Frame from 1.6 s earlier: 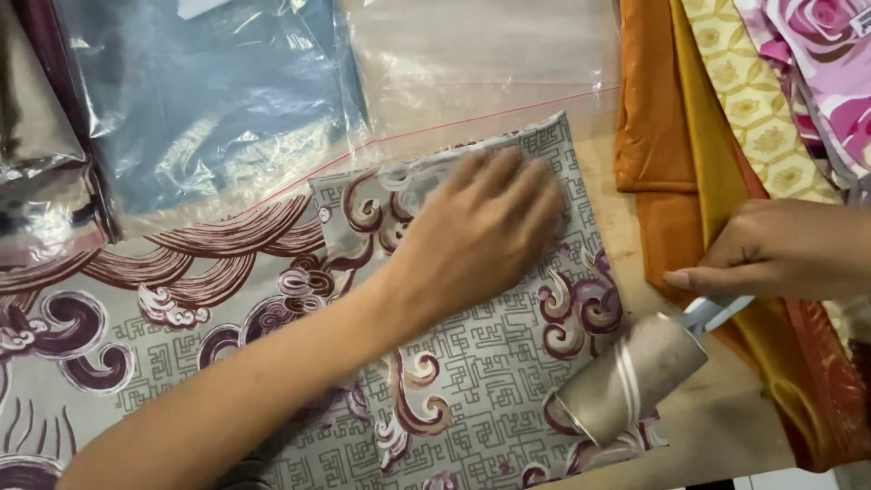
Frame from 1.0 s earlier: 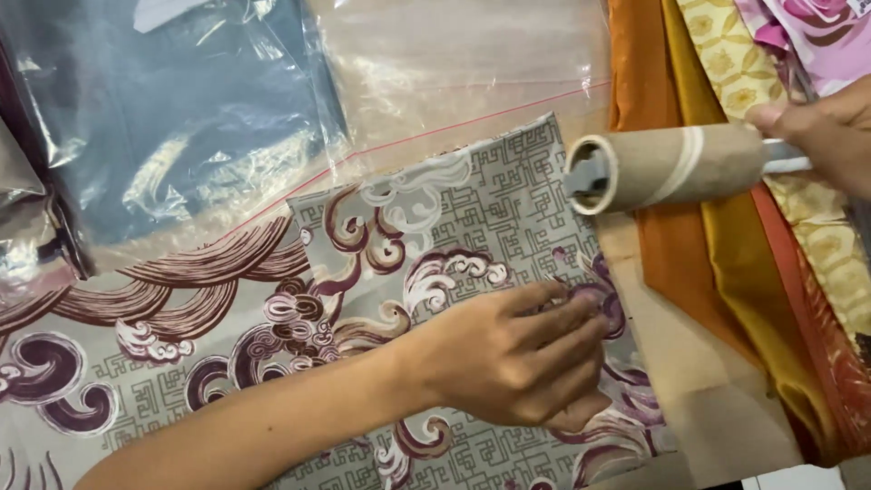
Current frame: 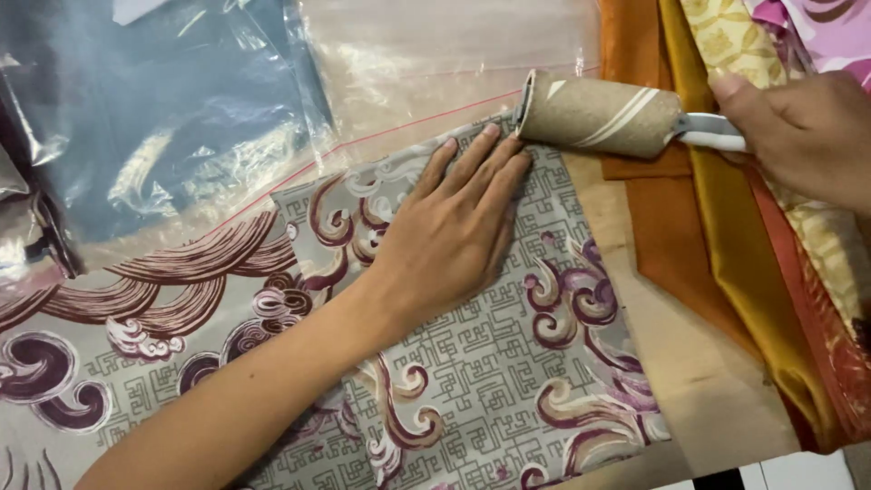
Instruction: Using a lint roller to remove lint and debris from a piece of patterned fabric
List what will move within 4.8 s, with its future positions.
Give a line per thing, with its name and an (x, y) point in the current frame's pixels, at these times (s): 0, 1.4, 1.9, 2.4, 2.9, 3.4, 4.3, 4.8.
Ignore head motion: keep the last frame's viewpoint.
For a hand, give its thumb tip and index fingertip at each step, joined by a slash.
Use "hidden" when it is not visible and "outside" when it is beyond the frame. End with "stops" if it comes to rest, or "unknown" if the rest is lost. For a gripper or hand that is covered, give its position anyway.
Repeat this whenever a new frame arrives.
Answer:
lint roller with cardboard core: (626, 120) (606, 414) (644, 325) (651, 484) (820, 429) (765, 419) (609, 406) (627, 393)
left hand: (515, 211)/(528, 156) (538, 208)/(520, 130) (550, 219)/(524, 127) (558, 226)/(534, 134) (624, 433)/(651, 412) (601, 451)/(613, 431) outside outside
right hand: (720, 81)/(791, 152) (708, 390)/(697, 381) (780, 327)/(768, 347) (762, 428)/(777, 437) outside (860, 400)/outside (685, 446)/(702, 401) (705, 424)/(714, 399)

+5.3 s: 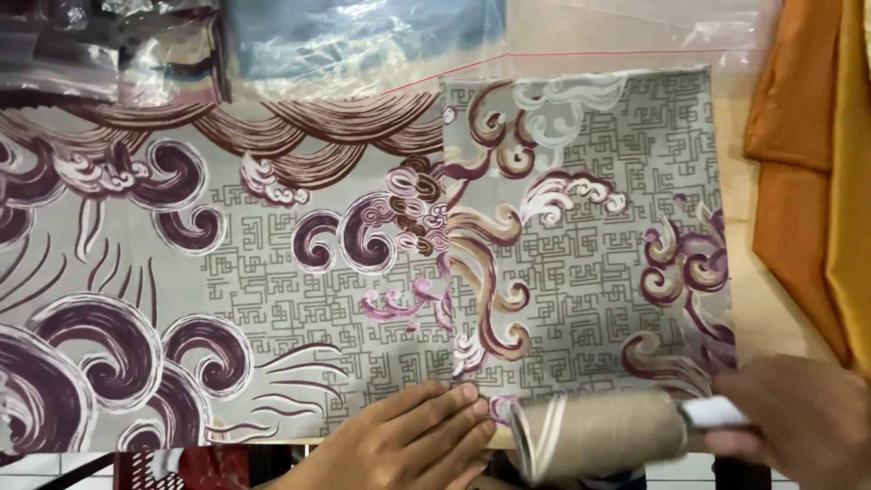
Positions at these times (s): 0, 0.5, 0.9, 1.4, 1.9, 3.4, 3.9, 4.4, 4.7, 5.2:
lint roller with cardboard core: (626, 429) (598, 404) (568, 315) (536, 77) (593, 169) (606, 199) (627, 168) (652, 121) (626, 154) (620, 152)
left hand: (482, 462)/(493, 426) (471, 459)/(476, 425) (475, 442)/(462, 395) (457, 426)/(457, 399) (431, 131)/(445, 92) (471, 156)/(440, 111) (465, 159)/(470, 117) (464, 153)/(456, 100) stops
right hand: (708, 447)/(718, 402) (676, 420)/(686, 370) (634, 318)/(664, 288) (603, 101)/(652, 118) (663, 189)/(691, 238) (682, 214)/(701, 204) (702, 210)/(717, 171) (717, 174)/(736, 153) (698, 195)/(716, 173) (688, 211)/(702, 175)

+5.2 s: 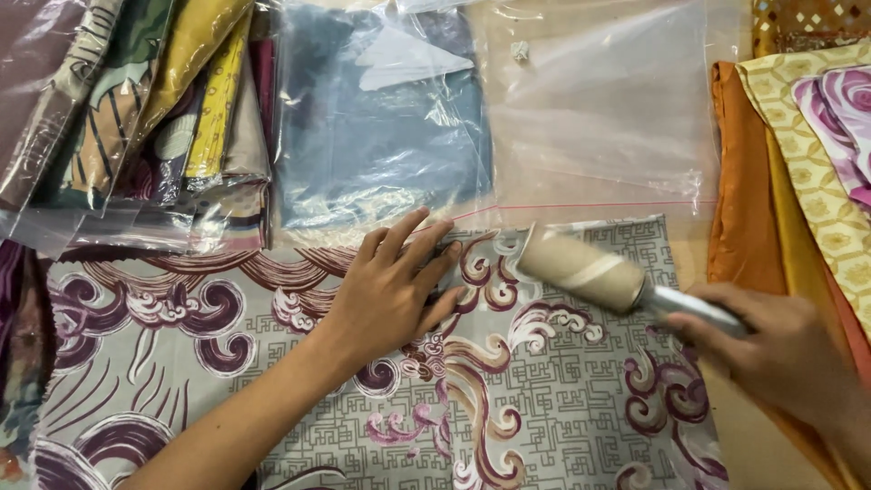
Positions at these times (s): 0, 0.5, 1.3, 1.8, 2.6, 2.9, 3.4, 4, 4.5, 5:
lint roller with cardboard core: (608, 279) (574, 475) (537, 420) (571, 350) (548, 364) (524, 460) (573, 441) (649, 430) outside outside
left hand: (467, 292)/(457, 250) (464, 289)/(456, 252) (463, 290)/(455, 254) (463, 288)/(459, 252) (460, 283)/(456, 273) (461, 284)/(455, 271) (463, 283)/(453, 270) (512, 365)/(523, 334) (512, 389)/(541, 329) (512, 387)/(544, 330)
right hand: (676, 336)/(685, 303) (661, 481)/(653, 442) (616, 455)/(615, 415) (653, 396)/(654, 357) (633, 402)/(640, 364) outside/(620, 462) outside/(667, 469) (765, 445)/outside outside (765, 487)/outside

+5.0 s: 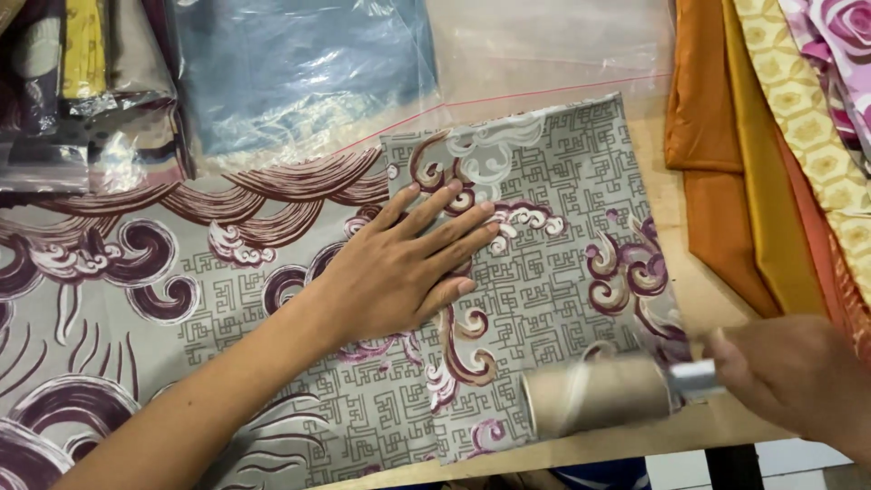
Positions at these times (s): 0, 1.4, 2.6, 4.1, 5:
lint roller with cardboard core: (623, 391) (738, 189) (653, 244) stops
grey fabric with purple swirl pattern: (327, 316) (327, 316) (327, 316) (393, 291) (310, 338)
left hand: (473, 289)/(500, 226) (631, 342)/(675, 292) (631, 179)/(655, 113) outside/(617, 19) unknown
right hand: (717, 348)/(737, 371) (716, 305)/(749, 261) (619, 451)/(610, 394) (692, 403)/(731, 410) (552, 478)/(601, 476)

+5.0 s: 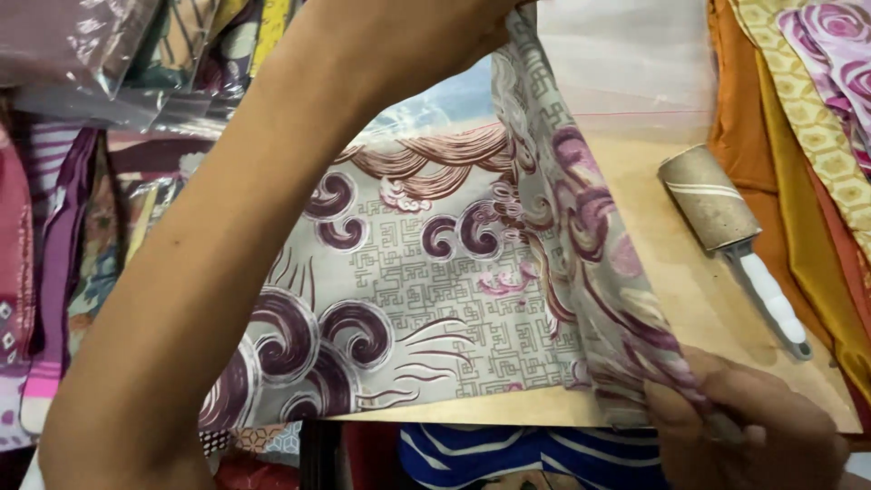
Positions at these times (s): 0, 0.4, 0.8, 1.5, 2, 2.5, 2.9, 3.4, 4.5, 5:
grey fabric with purple swirl pattern: (435, 279) (381, 280) (376, 271) (381, 272) (381, 273) (377, 274) stops
right hand: (663, 384)/(710, 376) (484, 390)/(516, 370) (401, 379)/(404, 353) (514, 293)/(544, 291) (548, 231)/(572, 210) (516, 156)/(528, 114) (475, 317)/(461, 244) (448, 337)/(420, 263) (572, 275)/(563, 238) (728, 250)/(731, 222)

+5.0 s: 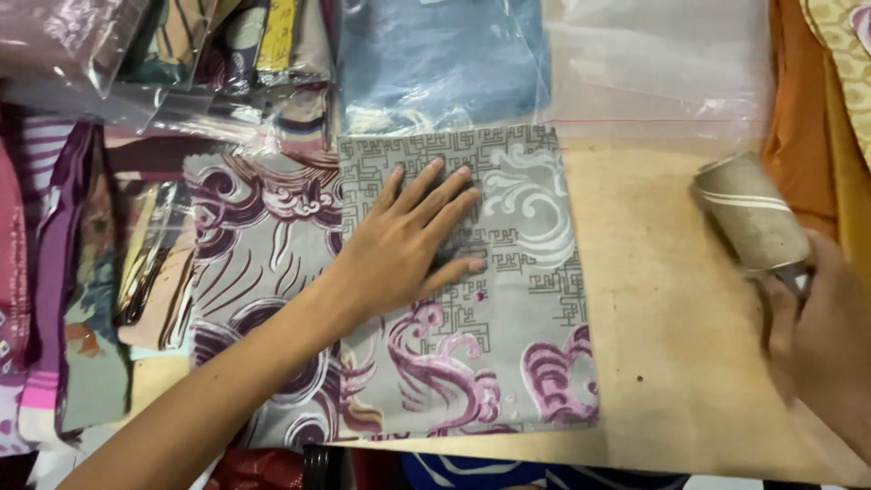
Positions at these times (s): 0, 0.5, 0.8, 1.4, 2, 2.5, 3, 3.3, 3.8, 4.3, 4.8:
lint roller with cardboard core: (768, 245) (577, 194) (563, 206) (570, 262) (569, 365) (584, 431) (601, 409) (597, 371) (588, 298) (574, 185) (604, 150)
left hand: (483, 267)/(477, 193) (436, 222)/(453, 169) (449, 228)/(459, 176) (449, 228)/(459, 175) (450, 227)/(460, 176) (449, 230)/(459, 178) (450, 227)/(460, 177) (449, 225)/(460, 173) (515, 408)/(564, 401) (522, 423)/(579, 402) (519, 407)/(571, 389)
right hand: (770, 279)/(776, 248) (610, 234)/(609, 166) (580, 252)/(588, 179) (594, 295)/(593, 234) (619, 380)/(587, 332) (622, 451)/(585, 392) (636, 450)/(617, 357) (621, 415)/(624, 332) (625, 323)/(639, 278) (622, 145)/(648, 175) (628, 143)/(659, 145)

